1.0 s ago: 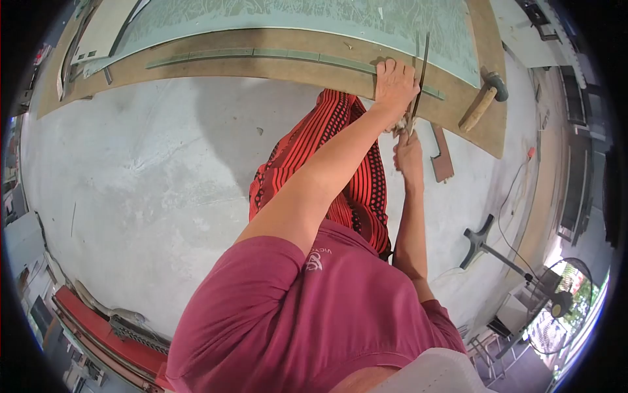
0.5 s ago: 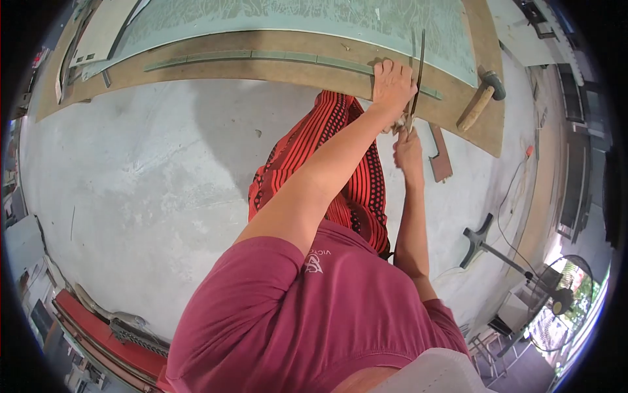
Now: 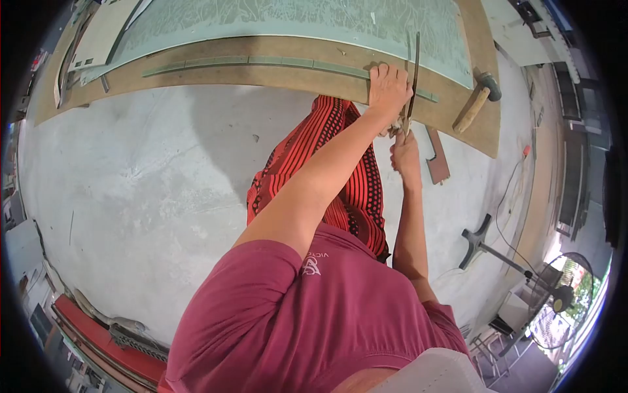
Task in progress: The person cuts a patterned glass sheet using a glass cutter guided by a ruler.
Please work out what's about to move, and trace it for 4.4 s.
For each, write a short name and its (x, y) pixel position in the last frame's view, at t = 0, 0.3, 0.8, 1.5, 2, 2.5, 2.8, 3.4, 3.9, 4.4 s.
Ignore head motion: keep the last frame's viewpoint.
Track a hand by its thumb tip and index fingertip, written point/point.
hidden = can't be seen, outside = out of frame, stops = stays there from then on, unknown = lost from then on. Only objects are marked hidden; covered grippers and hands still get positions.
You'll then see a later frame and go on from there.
metal hacksaw: (413, 91) (409, 110) (410, 110) (414, 86) (414, 84) (415, 84) (409, 108) (412, 101) (411, 104) (409, 106)
right hand: (399, 132)/(396, 141) (396, 147)/(393, 153) (396, 149)/(393, 155) (403, 124)/(401, 135) (403, 123)/(400, 132) (404, 122)/(401, 132) (396, 148)/(395, 154) (399, 140)/(397, 148) (397, 145)/(396, 150) (395, 146)/(394, 152)

